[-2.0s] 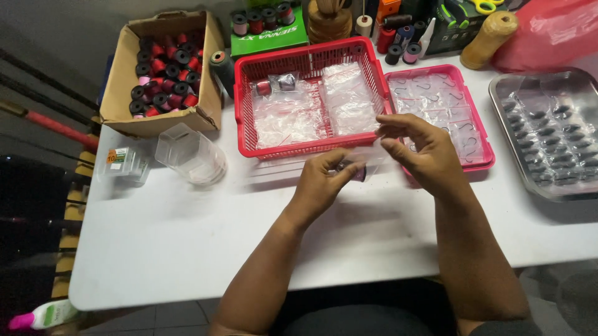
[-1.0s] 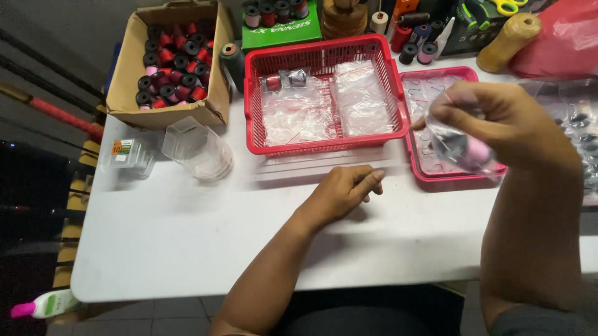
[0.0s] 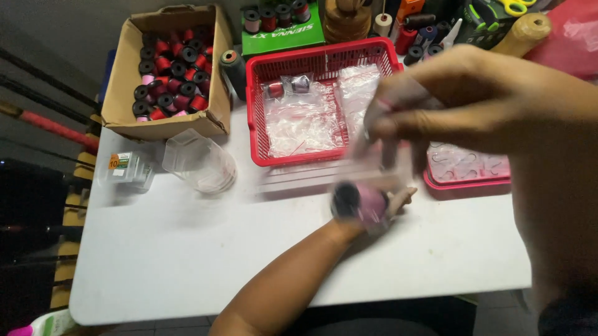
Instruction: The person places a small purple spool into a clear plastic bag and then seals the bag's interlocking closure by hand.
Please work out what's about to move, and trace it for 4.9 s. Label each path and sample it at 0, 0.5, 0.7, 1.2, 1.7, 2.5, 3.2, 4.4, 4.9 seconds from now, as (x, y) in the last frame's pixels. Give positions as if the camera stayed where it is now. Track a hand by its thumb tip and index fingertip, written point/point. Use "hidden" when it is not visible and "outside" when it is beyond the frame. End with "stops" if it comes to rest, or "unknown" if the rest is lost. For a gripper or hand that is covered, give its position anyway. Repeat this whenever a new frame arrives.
pink thread spool in clear zip bag: (369, 182) (326, 78) (322, 72) (324, 78) (322, 77) (324, 80) (324, 80) hidden hidden
left hand: (415, 192)/(414, 203) (411, 191)/(405, 200) (409, 192)/(403, 198) (408, 192)/(405, 196) (409, 192)/(405, 198) (411, 194)/(394, 203) (409, 194)/(404, 199) stops
right hand: (389, 136)/(384, 149) (338, 63)/(330, 71) (334, 53)/(327, 52) (329, 104)/(329, 105) (328, 97)/(324, 96) (341, 76)/(342, 73) (352, 119)/(341, 121) (322, 81)/(323, 81) (323, 84)/(318, 83)

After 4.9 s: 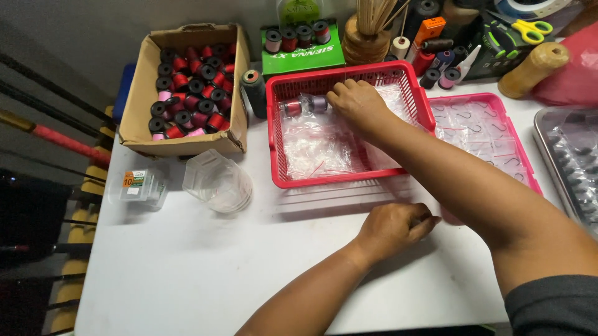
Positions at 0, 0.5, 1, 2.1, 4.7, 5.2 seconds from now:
left hand: (433, 223)/(427, 222) (433, 225)/(428, 222) (432, 224)/(427, 222) (433, 223)/(427, 222) (441, 224)/(433, 227) (432, 250)/(421, 249)
right hand: (341, 103)/(336, 102) (330, 113)/(318, 104) (331, 114)/(317, 103) (308, 127)/(289, 101) unknown

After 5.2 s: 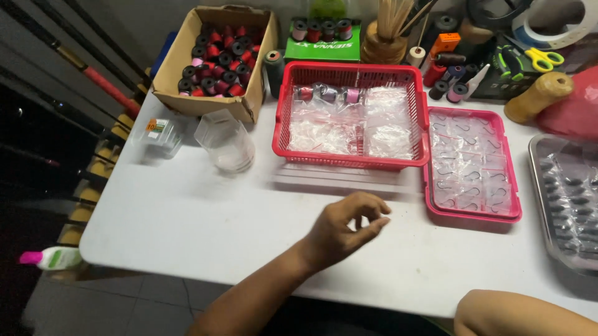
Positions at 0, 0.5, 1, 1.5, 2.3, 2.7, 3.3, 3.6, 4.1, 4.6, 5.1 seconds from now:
dark purple thread spool: hidden hidden hidden hidden hidden hidden (251, 26) (323, 132) (373, 215) (371, 213) (358, 175)
left hand: (388, 221)/(379, 219) (235, 104)/(234, 108) (318, 138)/(315, 138) (384, 124)/(386, 113) (229, 43)/(225, 38) (232, 46)/(225, 43) (240, 15)/(244, 15) (317, 124)/(320, 119) (369, 206)/(370, 206) (350, 198)/(351, 194) (334, 190)/(329, 191)

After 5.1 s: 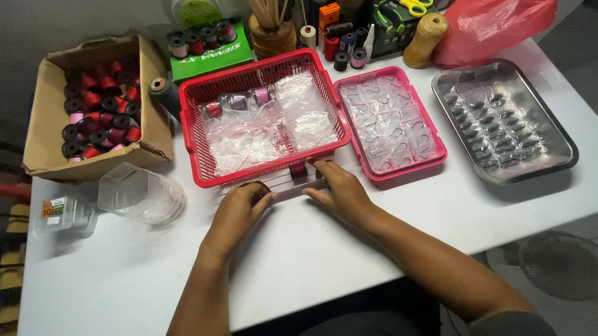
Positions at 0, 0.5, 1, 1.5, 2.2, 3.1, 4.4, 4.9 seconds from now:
small clear zip bag: hidden hidden hidden (300, 59) (304, 81) (296, 81) (288, 64) (269, 36)
left hand: (276, 194)/(272, 197) (293, 201)/(294, 195) (294, 203)/(294, 195) (288, 201)/(288, 196) (249, 64)/(238, 42) (268, 61)/(270, 59) (212, 54)/(201, 42) (268, 61)/(300, 51)
right hand: (303, 190)/(308, 166) (306, 195)/(305, 186) (310, 101)/(307, 93) (315, 54)/(309, 60) (343, 44)/(330, 45) (341, 41)/(323, 47) (324, 87)/(318, 90) (264, 118)/(262, 112)

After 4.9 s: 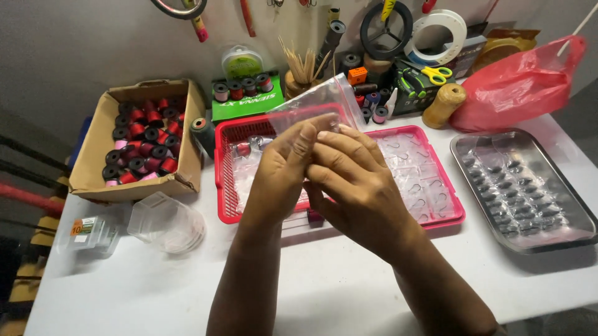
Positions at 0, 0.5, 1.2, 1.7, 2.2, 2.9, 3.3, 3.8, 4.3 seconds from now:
small clear zip bag: (316, 107) (342, 141) (355, 142) (343, 150) (336, 167) (353, 152) (358, 158) (363, 153) (343, 183)
left hand: (313, 128)/(339, 118) (325, 153)/(362, 136) (375, 184)/(352, 111) (358, 166)/(343, 118) (361, 180)/(361, 142) (333, 166)/(341, 154) (326, 164)/(340, 162) (321, 165)/(338, 167) (349, 223)/(329, 153)
right hand: (303, 175)/(302, 169) (377, 145)/(359, 136) (351, 135)/(363, 154) (402, 169)/(400, 126) (360, 187)/(351, 151) (388, 156)/(379, 153) (394, 174)/(379, 169) (380, 182)/(363, 163) (355, 208)/(332, 197)

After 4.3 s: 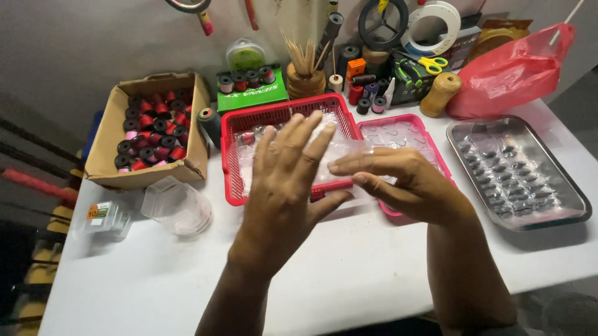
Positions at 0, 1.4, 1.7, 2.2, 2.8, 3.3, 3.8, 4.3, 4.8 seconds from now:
dark purple thread spool: (319, 199) (319, 199) (319, 199) (320, 202) (325, 202) (337, 195) (334, 206) (335, 215) (318, 223)
small clear zip bag: (344, 157) (289, 215) (282, 214) (290, 219) (291, 217) (313, 231) (314, 227) (316, 232) (310, 232)
left hand: (351, 196)/(331, 127) (263, 191)/(311, 187) (254, 191)/(301, 189) (271, 198)/(314, 198) (271, 187)/(315, 197) (304, 201)/(340, 219) (304, 198)/(341, 219) (311, 205)/(339, 227) (312, 198)/(337, 216)
right hand: (356, 179)/(335, 171) (327, 216)/(328, 197) (328, 214)/(329, 197) (325, 213)/(327, 203) (334, 210)/(328, 196) (345, 204)/(341, 185) (346, 215)/(339, 192) (343, 222)/(335, 206) (325, 222)/(323, 214)

